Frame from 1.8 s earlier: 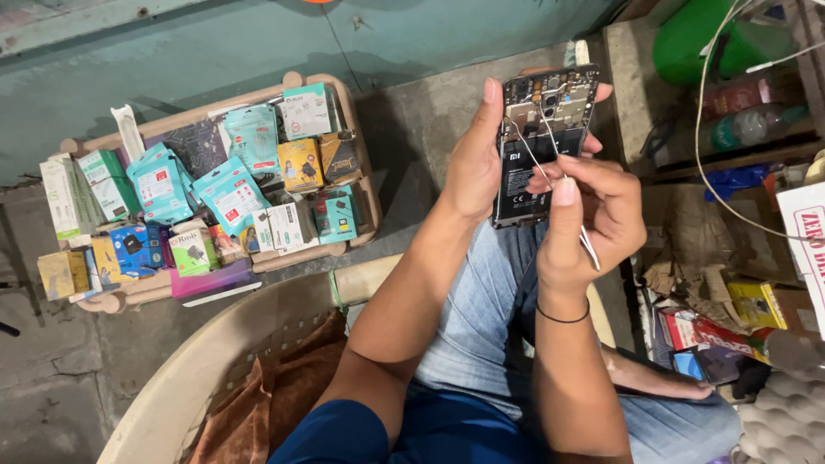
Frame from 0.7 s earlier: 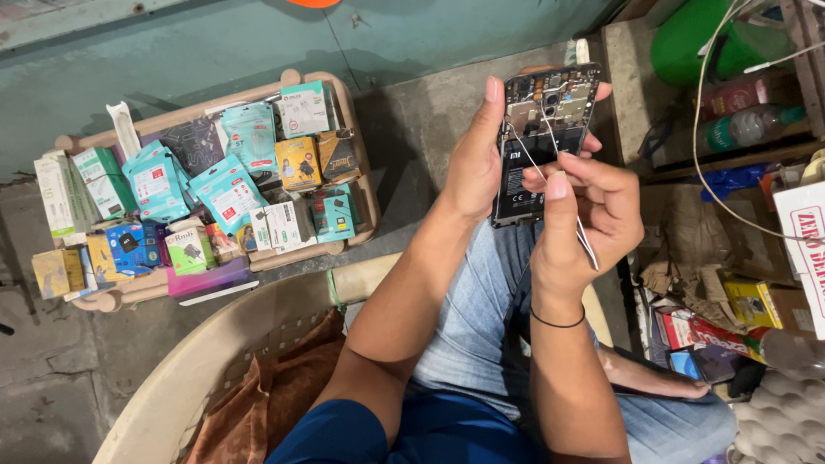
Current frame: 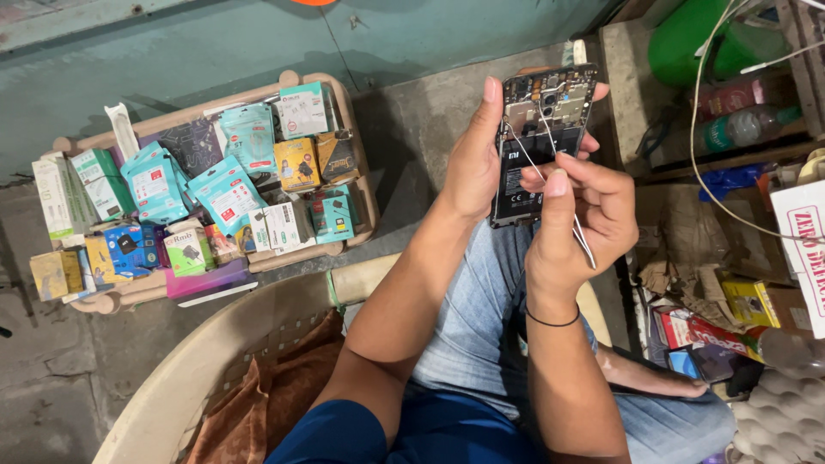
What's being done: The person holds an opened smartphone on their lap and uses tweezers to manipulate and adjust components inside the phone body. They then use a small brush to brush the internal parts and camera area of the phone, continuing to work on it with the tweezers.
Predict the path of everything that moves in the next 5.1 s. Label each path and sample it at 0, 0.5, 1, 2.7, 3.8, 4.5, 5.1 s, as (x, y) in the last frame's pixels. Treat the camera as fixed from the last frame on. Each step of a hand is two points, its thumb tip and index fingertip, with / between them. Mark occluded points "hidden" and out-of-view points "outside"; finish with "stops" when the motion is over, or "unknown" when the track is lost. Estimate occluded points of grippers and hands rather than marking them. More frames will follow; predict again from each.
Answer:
metal tweezers: (559, 187) (558, 187) hidden hidden (565, 191) (554, 194) (542, 197)

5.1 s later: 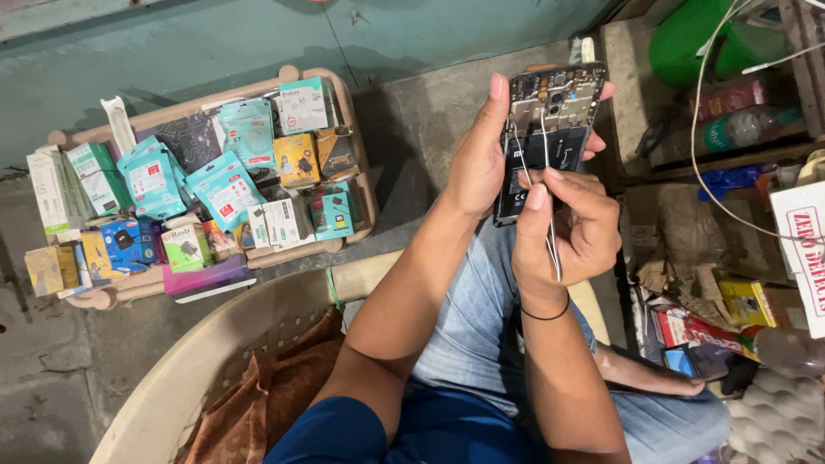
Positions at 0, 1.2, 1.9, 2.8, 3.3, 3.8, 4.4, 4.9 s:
opened smartphone: (547, 140) (545, 143) (546, 143) (541, 142) (538, 148) (559, 138) (563, 136) (554, 144)
metal tweezers: (541, 195) (577, 180) (581, 180) (573, 177) (644, 153) (738, 60) (742, 52) (745, 49)
cream toothbrush: (588, 52) (589, 54) (590, 54) (582, 52) (580, 55) (626, 101) (626, 92) (632, 81)
left hand: (491, 77)/(575, 80) (493, 77)/(576, 84) (493, 77)/(579, 85) (487, 79)/(571, 84) (478, 76)/(586, 93) (502, 61)/(605, 81) (509, 57)/(607, 84) (502, 68)/(596, 87)
right hand: (537, 186)/(555, 178) (566, 159)/(582, 151) (571, 155)/(583, 149) (568, 158)/(583, 155) (617, 111)/(623, 125) (653, 89)/(703, 79) (642, 80)/(685, 71) (661, 70)/(699, 67)

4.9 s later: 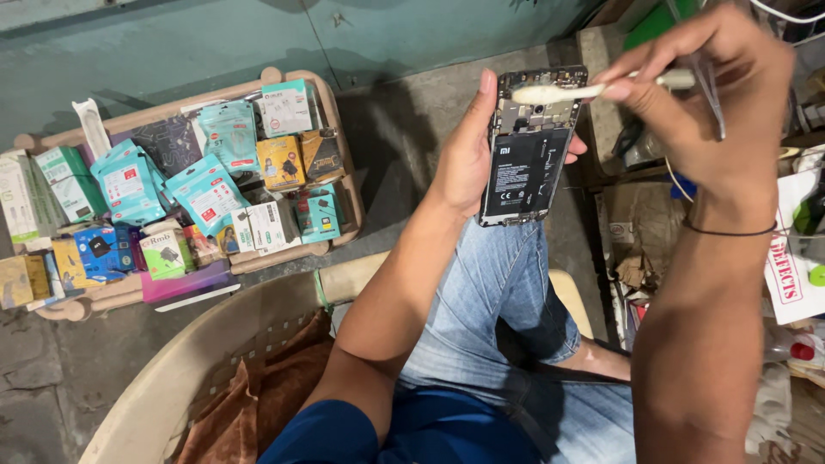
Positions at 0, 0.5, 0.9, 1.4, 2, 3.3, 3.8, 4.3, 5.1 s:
opened smartphone: (531, 147) (526, 149) (523, 148) (520, 150) (523, 145) (522, 139) (519, 137) (522, 138) (515, 136)
metal tweezers: (699, 62) (734, 64) (697, 73) (679, 85) (716, 86) (664, 140) (512, 186) (505, 194) (489, 183)
cream toothbrush: (601, 89) (622, 57) (606, 97) (598, 115) (624, 87) (525, 45) (522, 48) (526, 49) (515, 47)
left hand: (482, 74)/(569, 94) (478, 78)/(566, 92) (474, 77)/(560, 100) (470, 78)/(558, 93) (474, 71)/(565, 83) (457, 65)/(559, 76) (483, 81)/(563, 86) (506, 124)/(560, 91) (495, 104)/(554, 89)
right hand: (627, 79)/(660, 77) (639, 66)/(671, 67) (627, 85)/(663, 84) (616, 98)/(649, 96) (641, 72)/(686, 72) (664, 192)/(609, 124) (507, 188)/(516, 161) (482, 197)/(505, 167) (461, 202)/(497, 154)

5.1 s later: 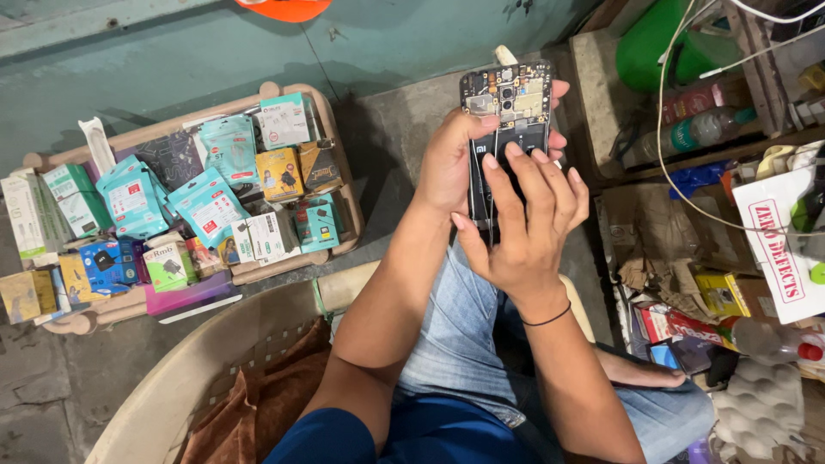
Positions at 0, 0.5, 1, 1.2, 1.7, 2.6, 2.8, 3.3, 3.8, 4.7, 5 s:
opened smartphone: (508, 143) (511, 143) (509, 145) (512, 150) (519, 159) (513, 159) (513, 158) (504, 163) (501, 166) (506, 160) (510, 162)
cream toothbrush: (505, 57) (508, 57) (508, 57) (516, 59) (535, 70) (560, 93) (556, 92) (556, 96) (561, 93) (544, 91) (531, 80)
left hand: (487, 113)/(544, 97) (495, 113)/(547, 92) (495, 114)/(549, 92) (497, 120)/(552, 91) (505, 129)/(559, 116) (503, 127)/(548, 118) (503, 123)/(549, 120) (491, 113)/(541, 117) (484, 115)/(538, 120) (493, 111)/(539, 114) (496, 115)/(540, 117)
right hand: (456, 209)/(491, 161) (462, 209)/(489, 167) (526, 176)/(540, 157) (592, 78)/(589, 61) (551, 63)/(538, 55) (534, 114)/(528, 92) (538, 111)/(530, 95) (533, 114)/(528, 98) (531, 123)/(534, 105) (539, 102)/(538, 88) (521, 97)/(516, 79)

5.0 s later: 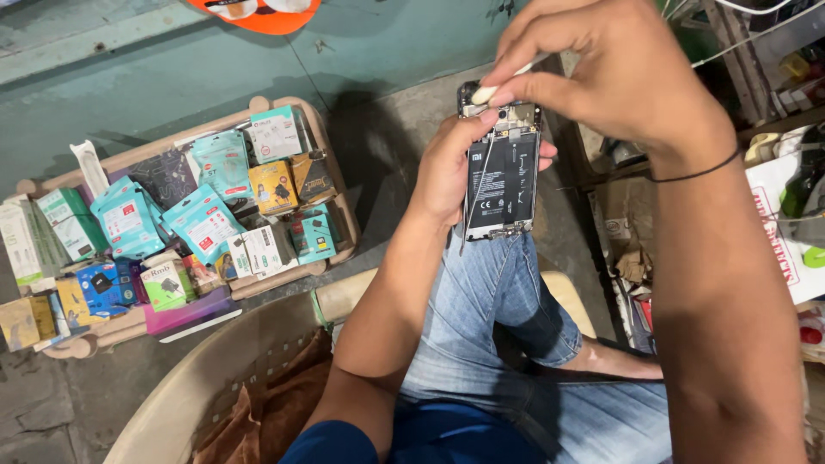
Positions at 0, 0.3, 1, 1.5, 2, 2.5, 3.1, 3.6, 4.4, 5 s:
cream toothbrush: (516, 73) (494, 84) (502, 87) (497, 77) (505, 85) (558, 63) (545, 95) (539, 117) (527, 126) (589, 110)
right hand: (507, 92)/(501, 74) (493, 89)/(487, 73) (510, 86)/(500, 72) (505, 82)/(500, 68) (516, 78)/(513, 65) (555, 70)/(549, 59) (556, 90)/(552, 81) (553, 118)/(538, 109) (543, 124)/(527, 111) (523, 165)/(534, 90)

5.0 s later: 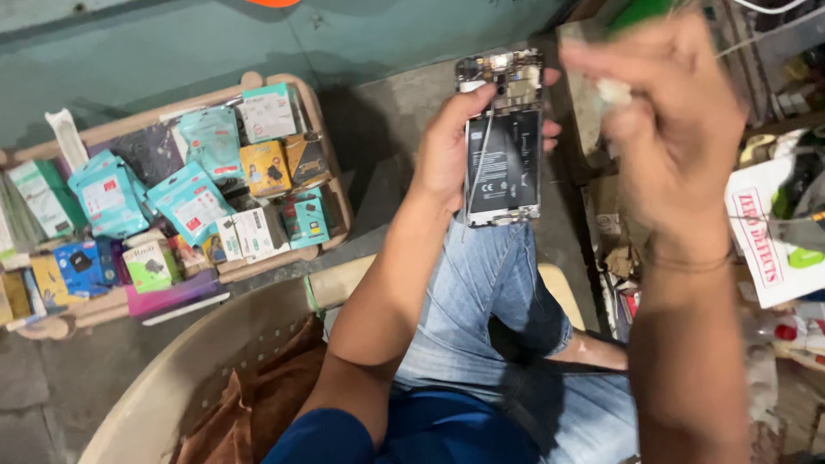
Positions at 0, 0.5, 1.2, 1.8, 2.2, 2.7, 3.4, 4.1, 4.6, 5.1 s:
metal tweezers: (476, 170) (479, 170) (477, 170) (570, 181) (627, 140) (635, 160) (583, 160) stops
cream toothbrush: (615, 92) (509, 277) (531, 269) (619, 291) (725, 243) (721, 234) (674, 267) (687, 260) stops
left hand: (483, 87)/(539, 82) (483, 88)/(535, 73) (484, 86)/(538, 70) (453, 63)/(539, 69) (450, 64)/(538, 69) (452, 61)/(542, 76) stops
right hand: (543, 146)/(557, 68) (469, 246)/(466, 212) (482, 245)/(461, 221) (586, 209)/(598, 203) (680, 167)/(700, 162) (689, 173)/(700, 173) (605, 187)/(617, 190) (612, 186)/(616, 184) stops

